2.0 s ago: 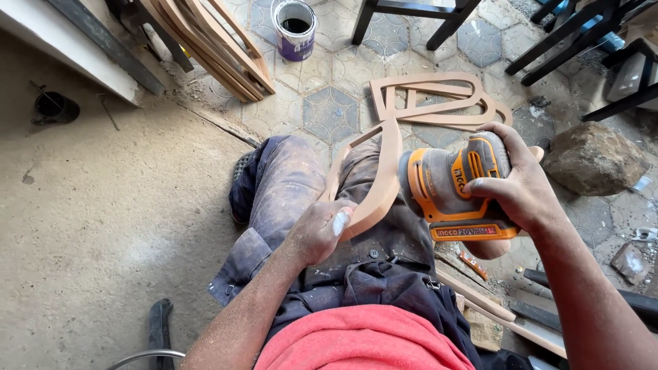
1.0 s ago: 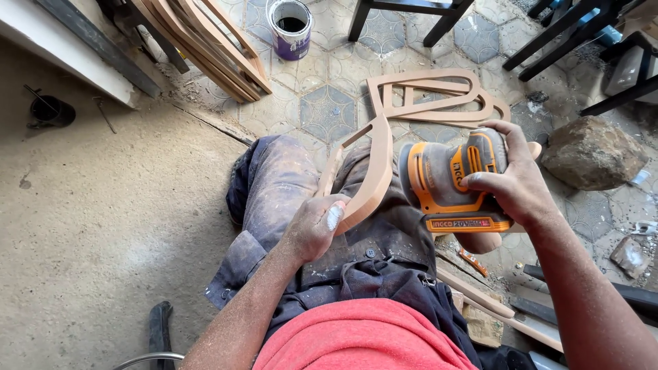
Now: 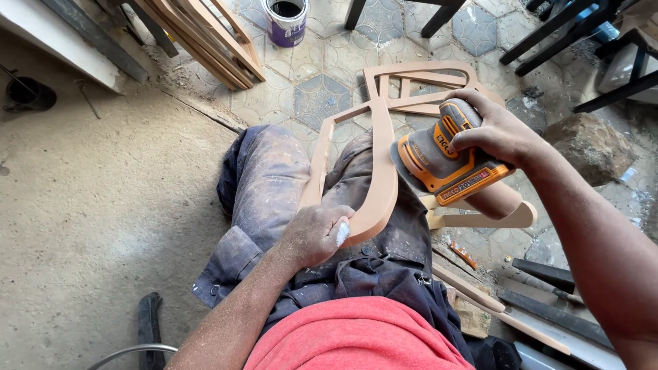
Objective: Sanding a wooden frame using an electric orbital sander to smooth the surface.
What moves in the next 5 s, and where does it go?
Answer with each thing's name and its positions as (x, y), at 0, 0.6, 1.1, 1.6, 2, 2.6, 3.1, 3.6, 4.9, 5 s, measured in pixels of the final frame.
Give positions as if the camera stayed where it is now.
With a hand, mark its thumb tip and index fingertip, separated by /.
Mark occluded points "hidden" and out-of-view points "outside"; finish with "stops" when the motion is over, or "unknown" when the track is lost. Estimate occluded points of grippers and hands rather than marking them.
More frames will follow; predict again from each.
orange and grey orbital sander: (450, 159) (433, 181) (443, 164) (396, 194) (417, 161) (435, 175) (425, 187) (428, 172) (411, 162) (389, 185)
curved wooden frame: (355, 170) (355, 167) (359, 169) (333, 175) (338, 175) (350, 165) (344, 165) (343, 167) (339, 174) (331, 172)
left hand: (345, 216)/(342, 229) (339, 228)/(349, 220) (330, 209)/(346, 211) (304, 195)/(328, 198) (315, 197)/(327, 213) (321, 212)/(340, 209) (325, 214)/(341, 211) (325, 216)/(341, 214) (313, 204)/(336, 218) (313, 197)/(339, 213)
right hand: (449, 149)/(445, 100) (449, 185)/(429, 117) (455, 174)/(480, 106) (406, 205)/(433, 129) (424, 157)/(452, 99) (444, 180)/(452, 114) (435, 201)/(448, 124) (434, 179)/(452, 110) (420, 155)/(397, 89) (410, 183)/(361, 113)

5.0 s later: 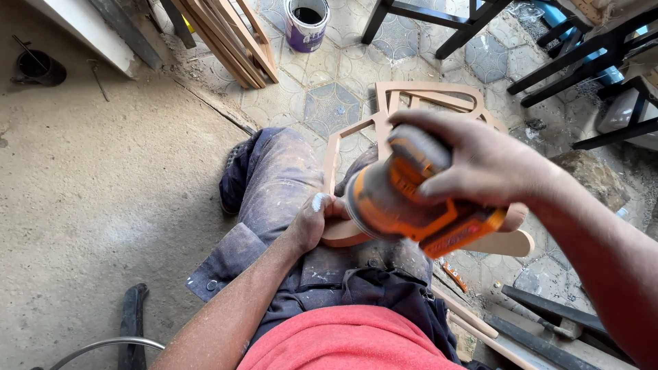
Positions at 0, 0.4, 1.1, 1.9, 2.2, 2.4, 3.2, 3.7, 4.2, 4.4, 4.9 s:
orange and grey orbital sander: (413, 193) (428, 180) (511, 196) (445, 173) (421, 150) (410, 137) (413, 153) (429, 171) (418, 150) (422, 155) (402, 164)
curved wooden frame: (347, 177) (359, 186) (373, 149) (341, 137) (330, 154) (328, 155) (335, 161) (337, 162) (339, 165) (338, 166) (326, 167)
left hand: (327, 199)/(351, 217) (345, 211)/(345, 232) (380, 184)/(385, 160) (339, 151)/(338, 169) (313, 149)/(330, 176) (313, 158)/(326, 177) (328, 165)/(327, 189) (330, 173)/(330, 197) (329, 184)/(335, 201) (331, 184)/(333, 204) (333, 184)/(330, 203)
right hand: (435, 194)/(392, 122) (436, 181)/(431, 109) (527, 204)/(568, 140) (461, 173)/(472, 123) (434, 147)/(445, 96) (423, 138)/(439, 79) (419, 150)/(417, 97) (428, 179)/(437, 114) (418, 149)/(425, 94) (426, 151)/(432, 99) (415, 173)/(415, 100)

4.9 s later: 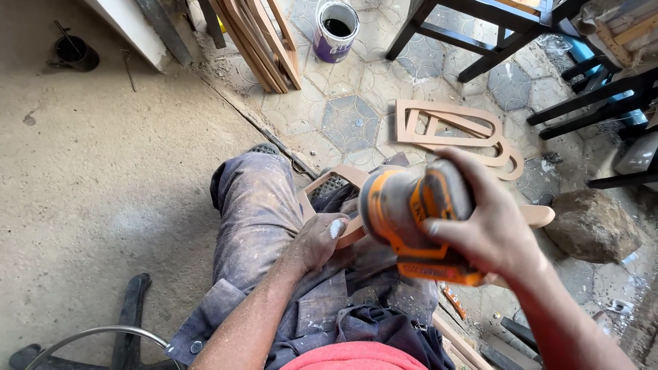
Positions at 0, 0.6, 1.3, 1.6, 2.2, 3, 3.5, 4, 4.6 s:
orange and grey orbital sander: (419, 218) (420, 214) (419, 161) (411, 175) (417, 197) (455, 201) (475, 237) (483, 254) (478, 277)
curved wooden frame: (337, 201) (337, 206) (346, 204) (346, 209) (342, 207) (360, 201) (368, 174) (339, 212) (328, 200)
left hand: (342, 221)/(337, 239) (341, 223)/(339, 242) (346, 227)/(344, 244) (328, 217)/(343, 199) (329, 210)/(344, 216) (363, 205)/(358, 222) (374, 174)/(367, 194) (345, 206)/(347, 210) (340, 240)/(338, 207)
right hand: (433, 231)/(441, 150) (435, 227)/(443, 150) (409, 152)/(393, 118) (403, 168)/(373, 136) (436, 201)/(432, 128) (459, 203)/(468, 138) (483, 246)/(516, 186) (487, 263)/(534, 203) (481, 292)/(526, 224)

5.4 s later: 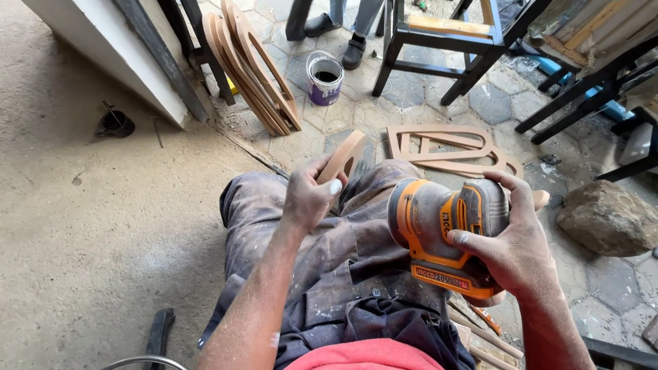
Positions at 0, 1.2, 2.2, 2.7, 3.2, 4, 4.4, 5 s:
orange and grey orbital sander: (448, 231) (469, 210) (454, 227) (454, 216) (453, 209) (469, 213) (461, 208) (438, 205)
curved wooden frame: (341, 162) (363, 181) (356, 196) (357, 194) (346, 192) (370, 180) (358, 180) (347, 183)
left hand: (337, 183)/(340, 150) (346, 211)/(358, 183) (375, 198)/(376, 215) (375, 197)/(370, 229) (358, 220)/(354, 206) (375, 198)/(379, 201) (357, 192)/(364, 196) (358, 202)/(349, 198)
right hand: (451, 240)/(487, 174) (481, 216)/(518, 172) (459, 238)/(499, 188) (459, 224)/(495, 175) (456, 215)/(496, 167) (470, 218)/(514, 177) (463, 215)/(504, 170) (440, 211)/(475, 163)

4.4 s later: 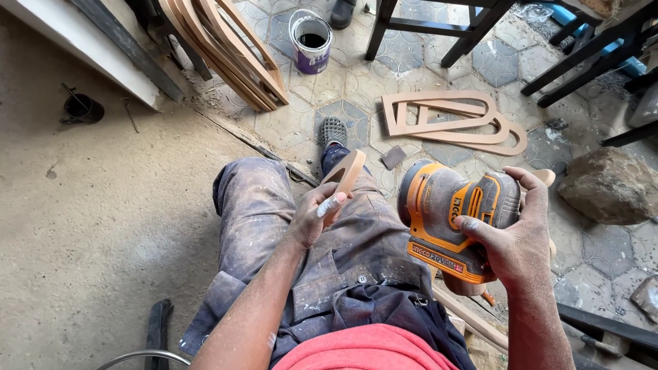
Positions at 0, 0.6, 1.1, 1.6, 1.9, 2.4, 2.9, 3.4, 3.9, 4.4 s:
orange and grey orbital sander: (456, 216) (431, 213) (448, 218) (460, 227) (468, 222) (437, 199) (399, 190) (393, 209) (388, 164) (356, 203)
curved wooden frame: (343, 181) (333, 179) (328, 175) (340, 159) (334, 149) (312, 162) (306, 178) (307, 186) (311, 195) (298, 195)
left hand: (342, 197)/(351, 197) (346, 201)/(337, 194) (323, 205)/(326, 202) (332, 194)/(333, 192) (327, 183)/(327, 182) (309, 188)/(306, 192) (291, 189)/(296, 215) (289, 201)/(312, 208) (300, 212)/(320, 220) (300, 213)/(322, 218)
right hand: (458, 225)/(507, 172) (433, 222)/(474, 164) (450, 228)/(496, 170) (461, 235)/(512, 178) (470, 232)/(527, 170) (444, 208)/(480, 145) (406, 200)/(433, 129) (403, 221)/(429, 143) (398, 166)/(397, 99) (374, 221)/(372, 140)

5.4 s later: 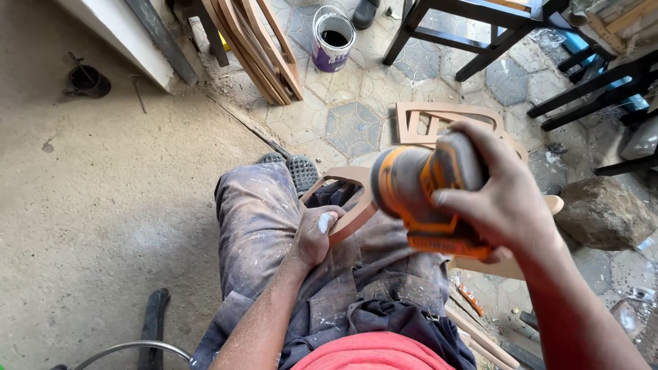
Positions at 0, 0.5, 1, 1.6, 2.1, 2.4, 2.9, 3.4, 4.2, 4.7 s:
orange and grey orbital sander: (430, 193) (388, 241) (385, 147) (359, 130) (350, 170) (338, 200) (364, 147) (376, 133) (397, 194) (399, 171)
curved wooden frame: (343, 200) (333, 190) (319, 186) (299, 172) (291, 204) (290, 220) (298, 188) (315, 193) (319, 217) (336, 209)
left hand: (331, 216)/(350, 223) (324, 214)/(340, 225) (307, 201)/(317, 217) (280, 187)/(296, 201) (282, 190)/(300, 204) (282, 198)/(293, 220) (279, 202)/(297, 215) (295, 206)/(305, 220) (305, 223)/(319, 234) (305, 220)/(320, 237)
right hand: (442, 202)/(454, 124) (400, 276)/(409, 191) (407, 130)/(402, 122) (375, 121)/(372, 102) (366, 184)/(344, 97) (343, 230)/(336, 137) (378, 134)/(375, 111) (389, 111)/(370, 82) (416, 194)/(365, 120) (395, 149)/(374, 136)

